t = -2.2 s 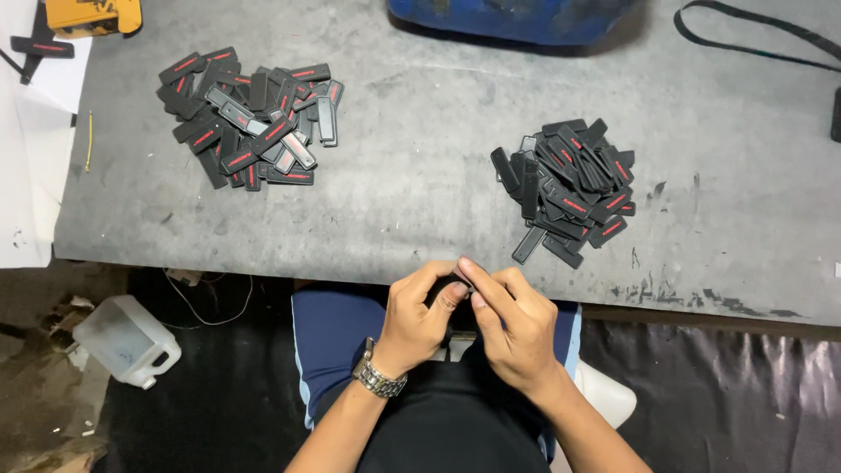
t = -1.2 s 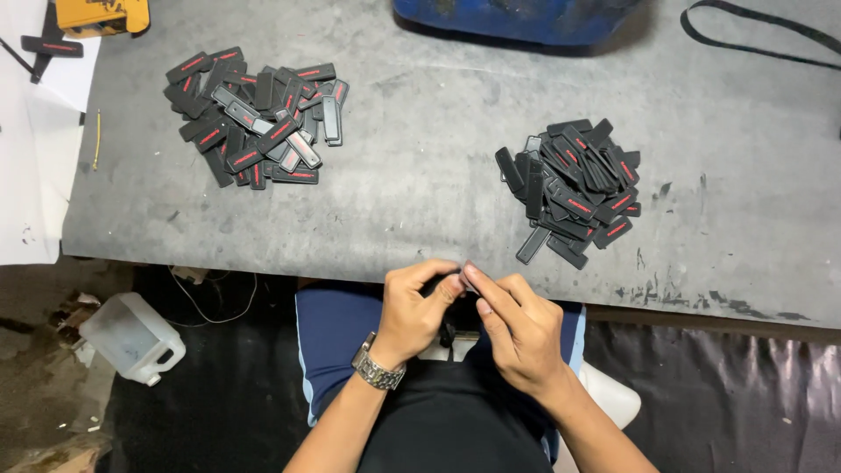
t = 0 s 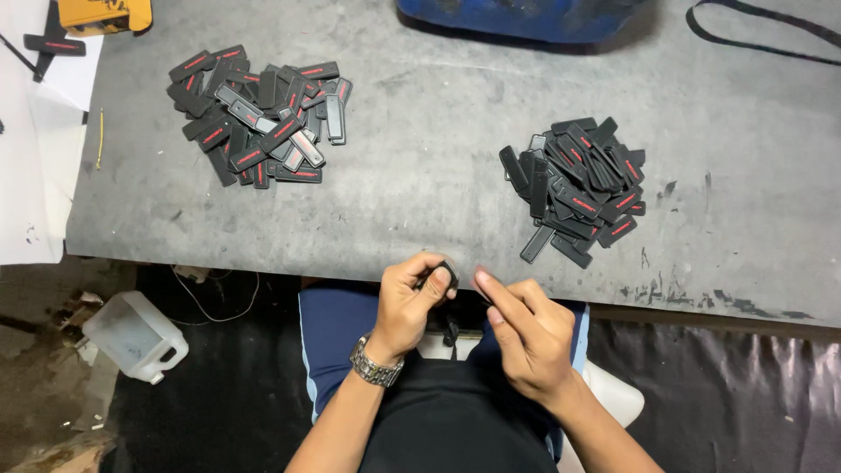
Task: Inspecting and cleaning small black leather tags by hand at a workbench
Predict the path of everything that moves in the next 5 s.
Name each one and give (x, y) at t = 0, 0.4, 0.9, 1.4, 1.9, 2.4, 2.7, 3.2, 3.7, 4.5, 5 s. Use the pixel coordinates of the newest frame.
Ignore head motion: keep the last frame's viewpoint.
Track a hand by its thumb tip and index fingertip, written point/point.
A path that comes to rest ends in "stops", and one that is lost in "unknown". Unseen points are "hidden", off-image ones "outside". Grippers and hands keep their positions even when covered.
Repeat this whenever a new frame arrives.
black leather tag: (445, 273) (456, 294) (450, 312) (442, 290) (443, 298) (442, 291) (434, 292) (435, 293) (441, 299) (457, 296) (431, 282)
reddish-brown sanding strip: (481, 289) (470, 297) (470, 280) (448, 318) (462, 290) (499, 242) (472, 256) (469, 279) (470, 279) (506, 276) (457, 309)
left hand: (447, 271)/(454, 280) (467, 290)/(473, 304) (447, 273)/(461, 298) (443, 262)/(448, 290) (444, 265)/(459, 283) (443, 262)/(454, 279) (434, 260)/(447, 281) (421, 263)/(440, 281) (428, 266)/(449, 292) (487, 301)/(472, 297) (418, 242)/(428, 278)
right hand: (497, 307)/(485, 276) (483, 306)/(465, 281) (480, 294)/(464, 265) (462, 337)/(435, 321) (467, 321)/(443, 294) (483, 249)/(489, 202) (439, 283)/(468, 216) (442, 312)/(464, 239) (452, 306)/(464, 231) (488, 280)/(502, 230) (456, 327)/(462, 288)

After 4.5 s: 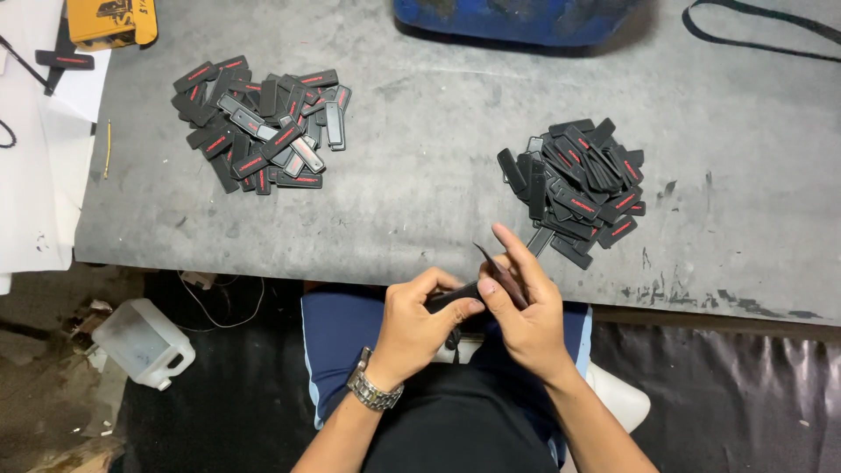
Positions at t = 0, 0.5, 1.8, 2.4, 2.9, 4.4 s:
black leather tag: (453, 297) (427, 283) (435, 289) (439, 292) (439, 296) (438, 315)
reddish-brown sanding strip: (502, 276) (452, 309) (440, 317) (441, 315) (435, 324) (466, 278)
left hand: (483, 301)/(468, 297) (414, 244)/(425, 279) (436, 256)/(444, 284) (443, 261)/(443, 289) (442, 260)/(448, 288) (449, 265)/(473, 290)
right hand: (484, 280)/(497, 231) (451, 327)/(457, 288) (443, 335)/(425, 323) (454, 337)/(426, 319) (447, 353)/(422, 330) (470, 296)/(453, 270)

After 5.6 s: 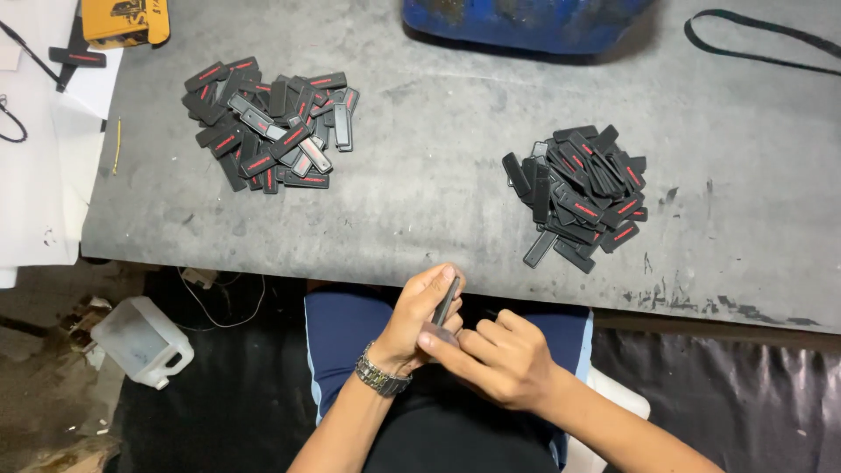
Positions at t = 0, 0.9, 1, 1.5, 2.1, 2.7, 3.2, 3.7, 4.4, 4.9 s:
black leather tag: (445, 304) (441, 307) (440, 313) (441, 300) (437, 311) (445, 312) (450, 314) (436, 300) (458, 295) (456, 288)
reddish-brown sanding strip: (440, 334) (462, 297) (466, 287) (456, 302) (467, 281) (493, 263) (486, 270) (478, 306) (474, 291) (477, 293)
left hand: (452, 267)/(456, 293) (450, 266)/(451, 299) (451, 266)/(458, 296) (447, 263)/(454, 286) (445, 265)/(448, 291) (445, 267)/(455, 298) (438, 268)/(454, 293) (427, 263)/(444, 274) (474, 295)/(477, 298) (468, 288)/(473, 292)
right hand: (450, 357)/(426, 338) (465, 315)/(446, 296) (466, 315)/(450, 288) (463, 305)/(442, 305) (469, 304)/(454, 286) (501, 271)/(482, 243) (460, 294)/(483, 227) (450, 337)/(470, 261) (488, 304)/(474, 279) (493, 309)/(478, 281)

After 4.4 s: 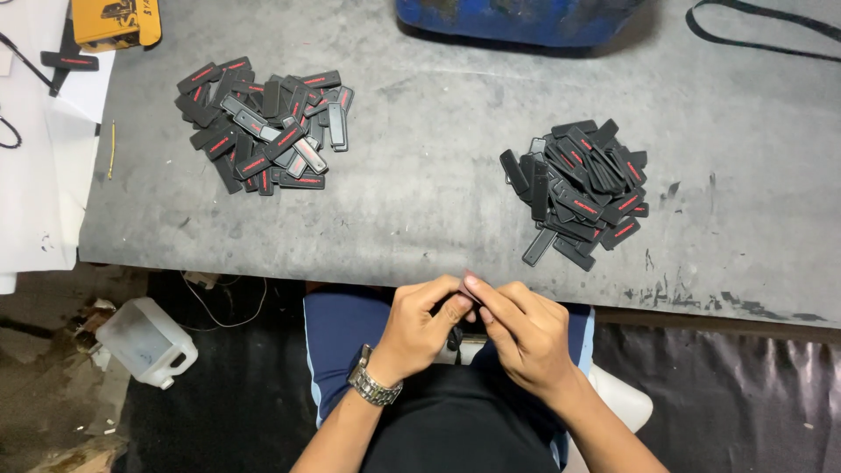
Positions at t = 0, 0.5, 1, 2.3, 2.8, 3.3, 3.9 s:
black leather tag: (455, 297) (453, 290) (452, 287) (447, 282) (428, 284) (438, 297) (456, 323)
reddish-brown sanding strip: (470, 293) (474, 295) (474, 297) (463, 295) (472, 304) (454, 307) (494, 293)
left hand: (471, 297)/(475, 300) (465, 290)/(470, 294) (462, 287)/(468, 292) (452, 283)/(460, 287) (426, 284)/(436, 294) (447, 301)/(456, 304) (455, 325)/(464, 334)
right hand: (486, 307)/(470, 281) (490, 311)/(475, 283) (490, 314)/(473, 283) (480, 310)/(464, 281) (488, 328)/(478, 297) (477, 329)/(454, 298) (462, 334)/(477, 240)

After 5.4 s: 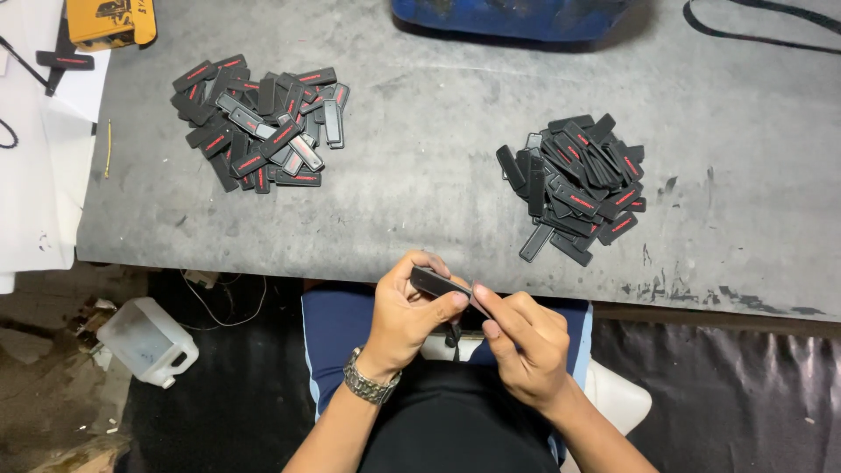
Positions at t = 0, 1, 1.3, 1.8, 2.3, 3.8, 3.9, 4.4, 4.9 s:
black leather tag: (438, 285) (429, 290) (426, 285) (418, 280) (459, 291) (440, 288) (424, 282) (462, 319) (446, 320)
reddish-brown sanding strip: (480, 305) (468, 291) (463, 292) (511, 292) (504, 276) (461, 290) (456, 305) (477, 257) (485, 263)
left hand: (465, 298)/(444, 279) (463, 291)/(434, 279) (454, 287)/(427, 276) (432, 280)/(407, 268) (467, 305)/(480, 307) (435, 268)/(446, 275) (417, 260)/(426, 268) (456, 288)/(475, 306) (438, 284)/(457, 317)
right hand: (491, 322)/(481, 290) (482, 307)/(469, 277) (480, 309)/(465, 278) (491, 304)/(508, 250) (483, 280)/(490, 240) (471, 306)/(460, 266) (469, 323)/(456, 286) (474, 279)/(473, 221) (475, 283)/(474, 226)

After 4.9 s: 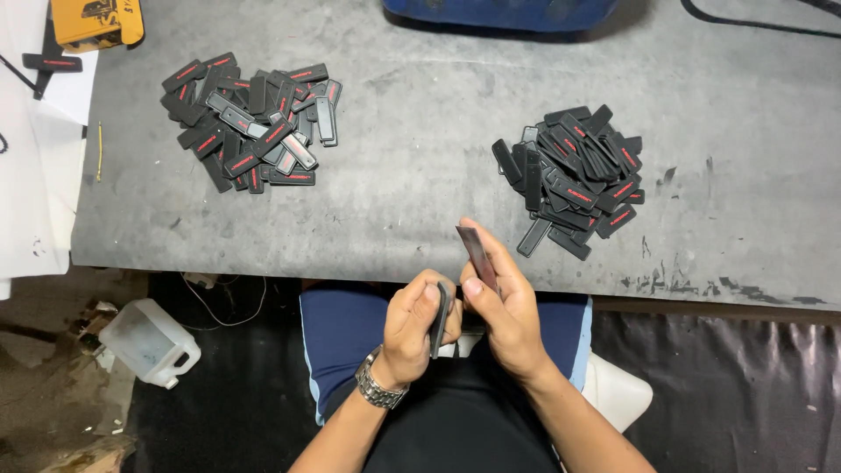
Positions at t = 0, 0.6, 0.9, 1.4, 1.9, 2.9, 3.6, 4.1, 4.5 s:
black leather tag: (439, 319) (419, 273) (427, 273) (266, 124) stops
reddish-brown sanding strip: (478, 260) (475, 281) (466, 249) (505, 230) (542, 201) (454, 252) (442, 267) (445, 285) (454, 268)
left hand: (431, 282)/(452, 315) (404, 251)/(420, 251) (412, 256)/(419, 253) (259, 132)/(230, 133) (424, 218)/(430, 213) (440, 238)/(454, 256) (444, 254)/(449, 275) (442, 250)/(451, 274) (449, 252)/(453, 274)
right hand: (469, 281)/(467, 222) (456, 297)/(461, 246) (460, 267)/(459, 230) (493, 238)/(498, 212) (530, 202)/(543, 203) (465, 262)/(453, 235) (456, 283)/(446, 257) (452, 307)/(435, 278) (455, 294)/(442, 265)

